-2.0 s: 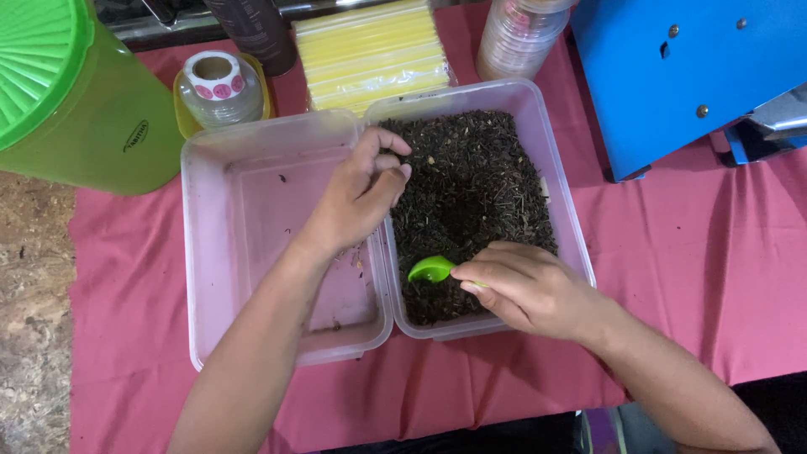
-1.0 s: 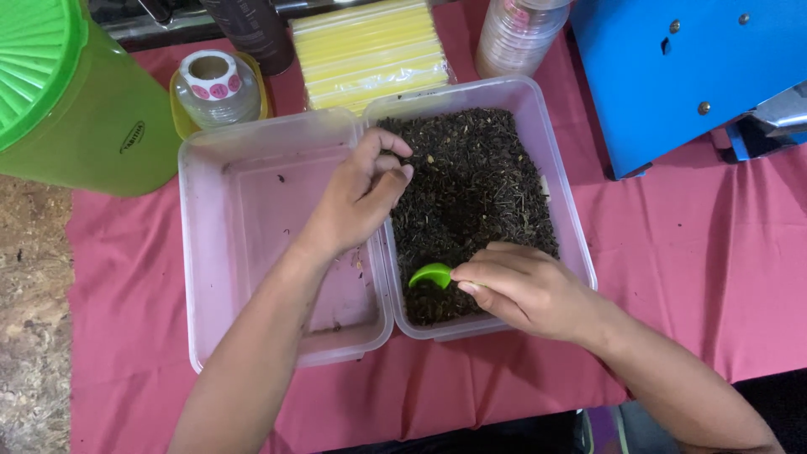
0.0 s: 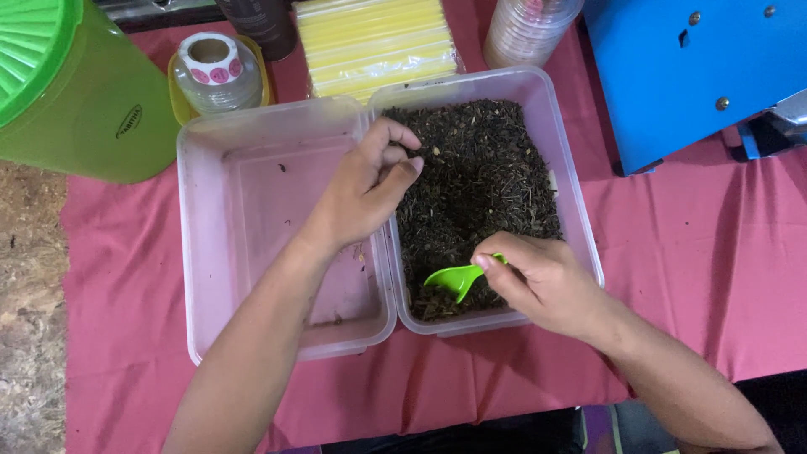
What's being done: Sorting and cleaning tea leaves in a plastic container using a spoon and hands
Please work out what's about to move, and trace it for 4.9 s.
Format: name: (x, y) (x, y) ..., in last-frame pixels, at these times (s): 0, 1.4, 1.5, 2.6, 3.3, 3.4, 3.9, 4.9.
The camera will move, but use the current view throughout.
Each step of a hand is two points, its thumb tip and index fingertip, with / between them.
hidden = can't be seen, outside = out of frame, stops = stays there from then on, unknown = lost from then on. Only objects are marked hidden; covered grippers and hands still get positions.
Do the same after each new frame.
green plastic spoon: (465, 275) (508, 216) (509, 209) (505, 199) (491, 177) (484, 184) (473, 211) (457, 259)
long brown tea twig: hidden (461, 237) (461, 228) (438, 240) (438, 240) (438, 240) (438, 240) (424, 287)
right hand: (484, 255)/(476, 268) (550, 181)/(536, 194) (555, 176)/(538, 187) (554, 171)/(534, 179) (528, 189)/(508, 184) (526, 199)/(503, 190) (511, 208)/(493, 206) (482, 237)/(472, 250)

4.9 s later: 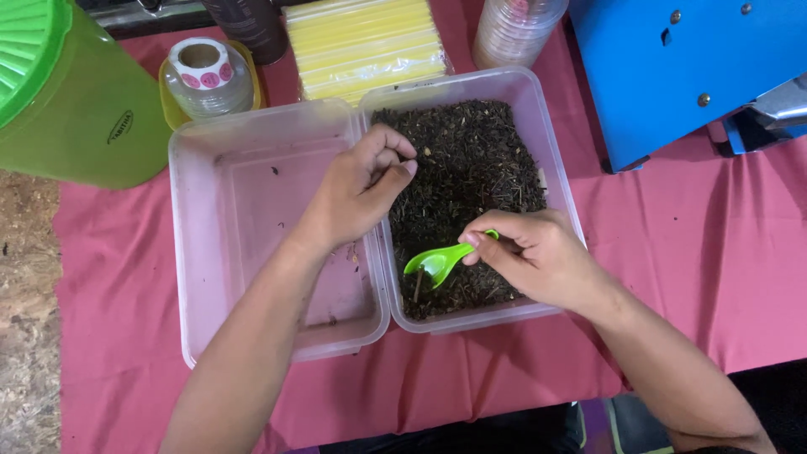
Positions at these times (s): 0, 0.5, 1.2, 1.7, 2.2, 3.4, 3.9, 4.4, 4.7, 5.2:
green plastic spoon: (449, 256) (462, 254) (491, 205) (489, 196) (488, 201) (478, 189) (476, 214) (465, 216) stops
long brown tea twig: (417, 285) (429, 279) (461, 220) (454, 217) (451, 226) (428, 231) (428, 231) (428, 231) (428, 231) (420, 236)
right hand: (474, 234)/(464, 247) (491, 226)/(477, 235) (529, 177)/(516, 186) (529, 173)/(516, 189) (524, 174)/(512, 187) (512, 197)/(495, 191) (500, 210)/(493, 208) (488, 204)/(483, 217) (491, 201)/(481, 208) (499, 189)/(486, 201)

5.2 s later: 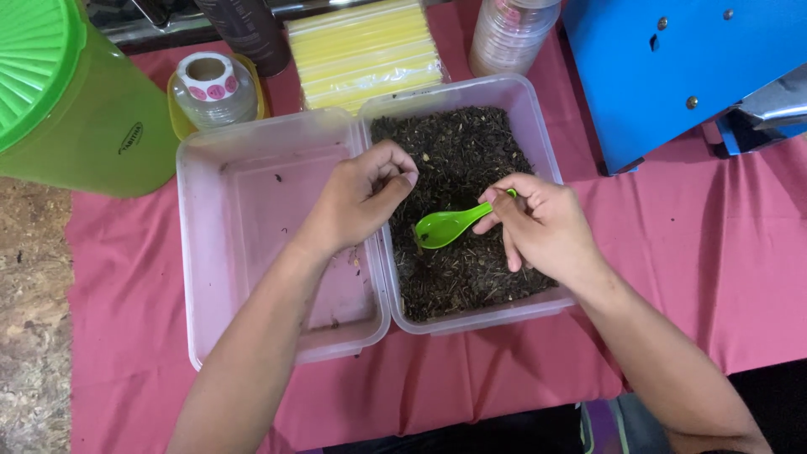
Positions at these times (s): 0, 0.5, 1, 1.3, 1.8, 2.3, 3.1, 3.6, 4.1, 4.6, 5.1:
green plastic spoon: (463, 219) (446, 236) (452, 225) (450, 247) (461, 242) (455, 229) (463, 249) (547, 220) (533, 202) (520, 244) (502, 260)
long brown tea twig: (417, 240) (404, 254) (419, 264) (419, 264) (433, 255) (436, 212) (437, 247) (521, 226) (516, 231) (509, 237) (500, 246)
left hand: (404, 180)/(415, 171) (406, 179)/(417, 174) (402, 180)/(415, 173) (405, 179)/(416, 174) (407, 180)/(416, 176) (412, 186)/(421, 185) (412, 184)/(421, 182) (415, 185)/(416, 192) stops
right hand: (494, 193)/(482, 205) (477, 218)/(463, 227) (479, 223)/(464, 222) (477, 232)/(466, 243) (489, 218)/(475, 227) (486, 221)/(481, 220) (495, 221)/(490, 233) (585, 184)/(576, 191) (556, 212)/(543, 197) (542, 254)/(538, 241) (506, 247)/(528, 267)

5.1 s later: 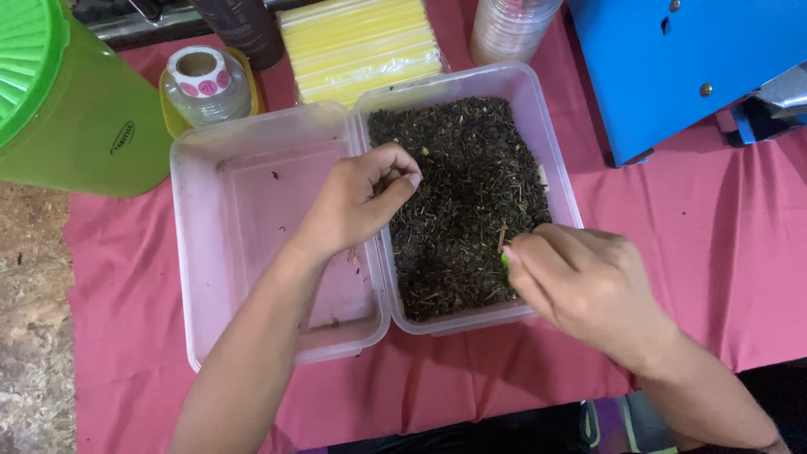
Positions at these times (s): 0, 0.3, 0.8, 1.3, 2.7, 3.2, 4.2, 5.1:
green plastic spoon: (504, 259) (495, 257) (490, 253) (485, 247) (534, 212) (528, 226) (493, 235) (490, 239)
long brown tea twig: (502, 238) (502, 238) (502, 238) (502, 238) (502, 238) (502, 238) (465, 267) (461, 266)
right hand: (509, 246)/(532, 266) (506, 258)/(505, 254) (528, 270)/(494, 263) (518, 252)/(484, 241) (553, 202)/(553, 204) (538, 208)/(540, 206) (507, 204)/(503, 223) (509, 208)/(504, 224)

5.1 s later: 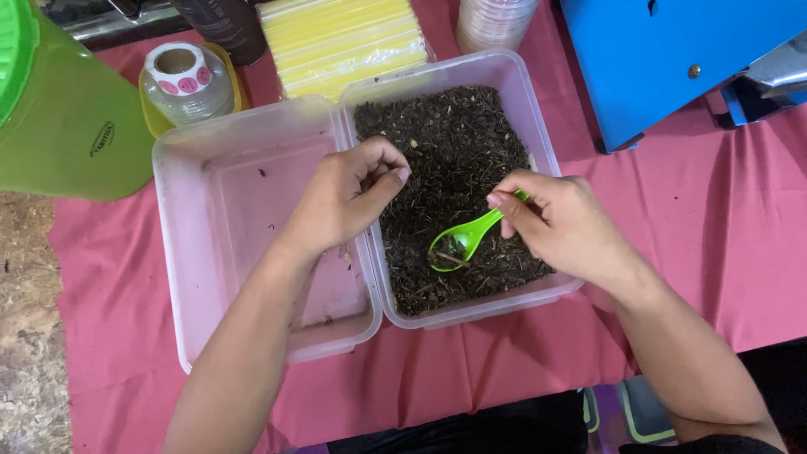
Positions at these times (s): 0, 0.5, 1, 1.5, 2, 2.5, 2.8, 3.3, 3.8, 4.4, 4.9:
long brown tea twig: (449, 259) (456, 255) (456, 254) (454, 235) (452, 213) (445, 209) (447, 209) (451, 204) (454, 201) (454, 195) (369, 184)
left hand: (397, 176)/(408, 173) (398, 174)/(409, 174) (403, 175)/(405, 183) (404, 180)/(404, 188) (419, 195)/(425, 191) (430, 216)/(444, 209) (431, 213)/(441, 207) (432, 207)/(442, 203) (433, 206)/(446, 199) (436, 197)/(444, 191) (349, 194)/(358, 179)
right hand: (497, 198)/(492, 215) (503, 211)/(508, 202) (460, 270)/(480, 258) (460, 243)/(481, 244) (472, 214)/(463, 213) (468, 207)/(459, 208) (470, 207)/(459, 210) (473, 200)/(466, 200) (475, 191)/(471, 196) (471, 192)/(473, 191) (391, 185)/(390, 181)

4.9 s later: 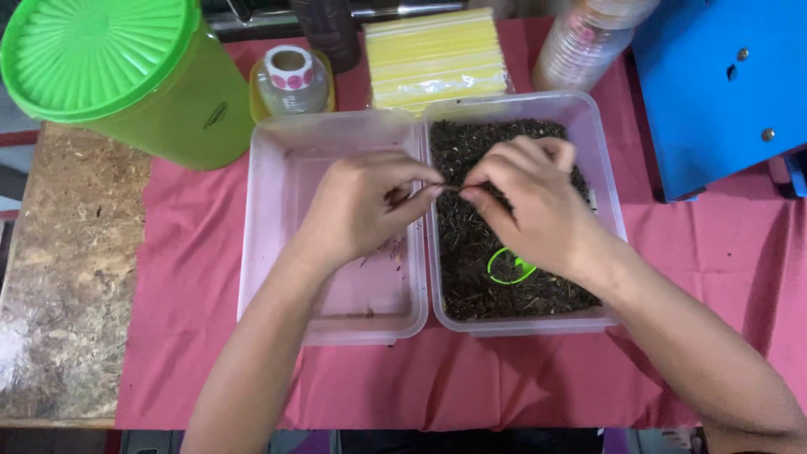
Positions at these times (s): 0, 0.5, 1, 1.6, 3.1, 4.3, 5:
green plastic spoon: (521, 262) (521, 262) (521, 262) (521, 262) (549, 231) (554, 225) (532, 186)
long brown tea twig: (451, 188) (369, 219) (369, 222) hidden hidden hidden hidden
left hand: (436, 193)/(447, 181) (354, 234)/(349, 221) (357, 247)/(343, 241) (373, 260)/(367, 252) (461, 232)/(468, 223) (434, 216)/(444, 197) (438, 220)/(441, 200)
right hand: (470, 192)/(471, 189) (387, 217)/(386, 208) (385, 224)/(385, 212) (442, 229)/(440, 227) (575, 236)/(566, 225) (574, 229)/(562, 222) (543, 202)/(536, 184)

